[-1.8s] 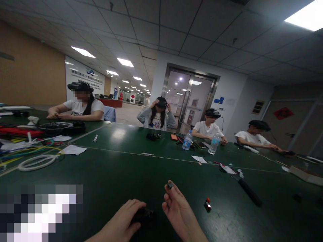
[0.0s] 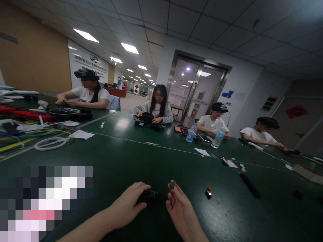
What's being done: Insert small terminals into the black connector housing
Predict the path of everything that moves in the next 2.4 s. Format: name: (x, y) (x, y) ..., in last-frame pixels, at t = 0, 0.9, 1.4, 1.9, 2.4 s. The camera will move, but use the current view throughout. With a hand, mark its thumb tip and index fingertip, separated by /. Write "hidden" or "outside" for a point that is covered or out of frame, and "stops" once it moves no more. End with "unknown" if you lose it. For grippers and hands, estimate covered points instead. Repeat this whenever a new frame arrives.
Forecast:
small gray terminal block: (173, 184) (173, 185) (172, 185) (169, 187) (157, 194)
right hand: (174, 187)/(173, 183) (176, 184)/(173, 182) (174, 186)/(173, 184) (172, 186)/(172, 182) (159, 198)/(158, 190)

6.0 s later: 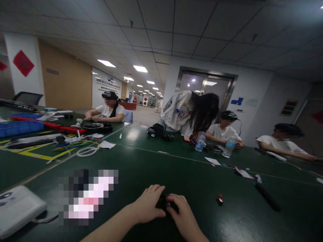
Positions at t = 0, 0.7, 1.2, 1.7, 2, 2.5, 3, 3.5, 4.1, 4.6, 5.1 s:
small gray terminal block: (168, 204) (166, 205) (166, 207) (166, 206) (166, 205) (166, 206) (166, 206) (166, 206) (168, 198) (177, 189) (182, 188)
left hand: (163, 215)/(166, 188) (158, 210)/(165, 197) (158, 210)/(165, 197) (159, 211)/(165, 196) (158, 210)/(165, 196) (159, 211)/(165, 196) (159, 209)/(165, 196) (158, 211)/(165, 196) (157, 208)/(164, 196) stops
right hand: (170, 208)/(165, 201) (169, 213)/(166, 202) (168, 216)/(164, 205) (169, 213)/(165, 203) (170, 213)/(165, 204) (169, 213)/(163, 205) (169, 213)/(163, 205) (169, 212)/(163, 205) (172, 203)/(169, 197) (178, 192)/(177, 186) (185, 188)/(183, 184)

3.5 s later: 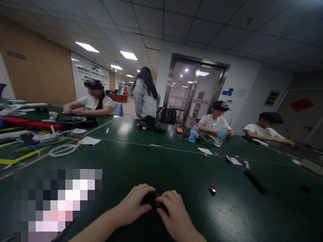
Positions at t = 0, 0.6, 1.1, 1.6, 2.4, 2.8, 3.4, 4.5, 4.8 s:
small gray terminal block: (157, 203) (160, 195) (169, 185) (176, 183) (178, 183) (179, 184) (179, 184) (177, 183) (172, 184)
right hand: (161, 209)/(155, 203) (164, 200)/(161, 193) (171, 188)/(170, 181) (179, 183)/(176, 179) (180, 185)/(179, 179) (180, 184)/(179, 179) (180, 184)/(180, 179) (179, 182)/(177, 182) (175, 184)/(172, 181)

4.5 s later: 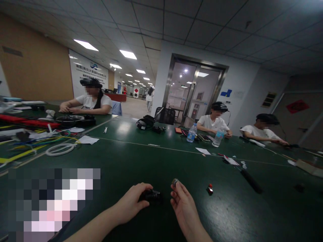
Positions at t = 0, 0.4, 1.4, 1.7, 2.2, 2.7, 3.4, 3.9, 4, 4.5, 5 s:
small gray terminal block: (175, 182) (170, 184) (154, 198) (154, 198) (156, 198) (154, 198) (155, 196) (155, 197) stops
right hand: (177, 182)/(175, 181) (173, 184)/(170, 181) (159, 202)/(152, 197) (159, 204)/(151, 198) (159, 209)/(157, 189) (159, 207)/(156, 190) (159, 204)/(155, 191) (158, 205)/(154, 195) (158, 206)/(154, 196) stops

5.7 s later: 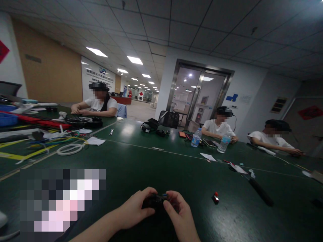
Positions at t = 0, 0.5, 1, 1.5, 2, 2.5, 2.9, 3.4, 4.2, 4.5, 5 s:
small gray terminal block: (164, 197) (173, 190) (175, 188) stops
right hand: (165, 200)/(164, 195) (177, 192)/(176, 184) (179, 190)/(177, 186) (179, 192)/(178, 187) (179, 191)/(178, 187) (178, 192)/(178, 187) (177, 192)/(178, 186) (177, 192)/(178, 186) (179, 191)/(177, 187) stops

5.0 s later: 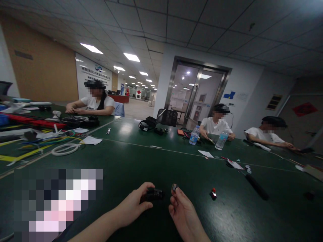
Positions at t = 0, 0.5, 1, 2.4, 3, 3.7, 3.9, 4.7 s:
black connector housing: (154, 194) (153, 195) (152, 197) (154, 197) (152, 198) (152, 198) stops
small gray terminal block: (174, 188) (164, 193) (158, 197) (158, 198) (156, 200) (156, 202) stops
left hand: (150, 206)/(155, 189) (151, 207)/(156, 190) (151, 208)/(157, 192) (152, 207)/(156, 186) (149, 182)/(163, 193) (156, 199)/(160, 194) (153, 192)/(160, 195) (150, 186)/(161, 192)
right hand: (176, 188)/(175, 186) (165, 196)/(165, 189) (159, 205)/(156, 196) (162, 208)/(160, 191) (163, 211)/(158, 193) (160, 211)/(155, 196) (160, 211)/(155, 199) (160, 212)/(153, 202)

